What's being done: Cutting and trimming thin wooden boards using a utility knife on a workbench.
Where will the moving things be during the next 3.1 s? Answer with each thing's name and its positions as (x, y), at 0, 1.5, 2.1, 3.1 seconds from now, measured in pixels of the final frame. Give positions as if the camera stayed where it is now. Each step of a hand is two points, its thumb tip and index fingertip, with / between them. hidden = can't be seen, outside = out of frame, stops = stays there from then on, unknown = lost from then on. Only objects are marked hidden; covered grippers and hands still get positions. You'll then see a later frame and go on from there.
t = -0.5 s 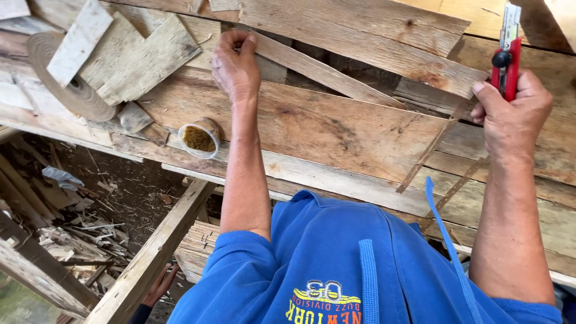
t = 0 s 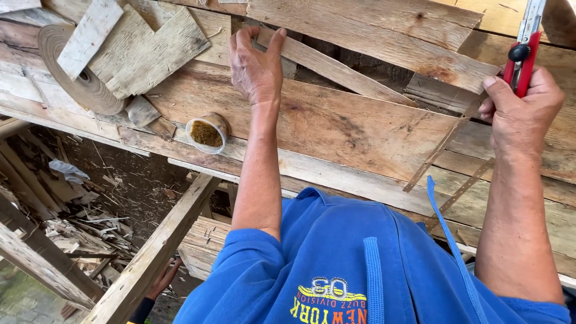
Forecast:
red utility knife: (523, 52) (526, 63) (533, 73) (424, 154)
narrow tapered wood strip: (331, 68) (358, 76) (296, 170) (287, 124)
wide thin wooden board: (369, 29) (369, 20) (377, 22) (321, 115)
left hand: (282, 29)/(258, 32) (299, 23)/(297, 36) (245, 152)/(251, 136) (413, 77)/(416, 60)
right hand: (486, 75)/(499, 79) (489, 72)/(503, 72) (491, 85)/(504, 80) (416, 164)/(419, 159)

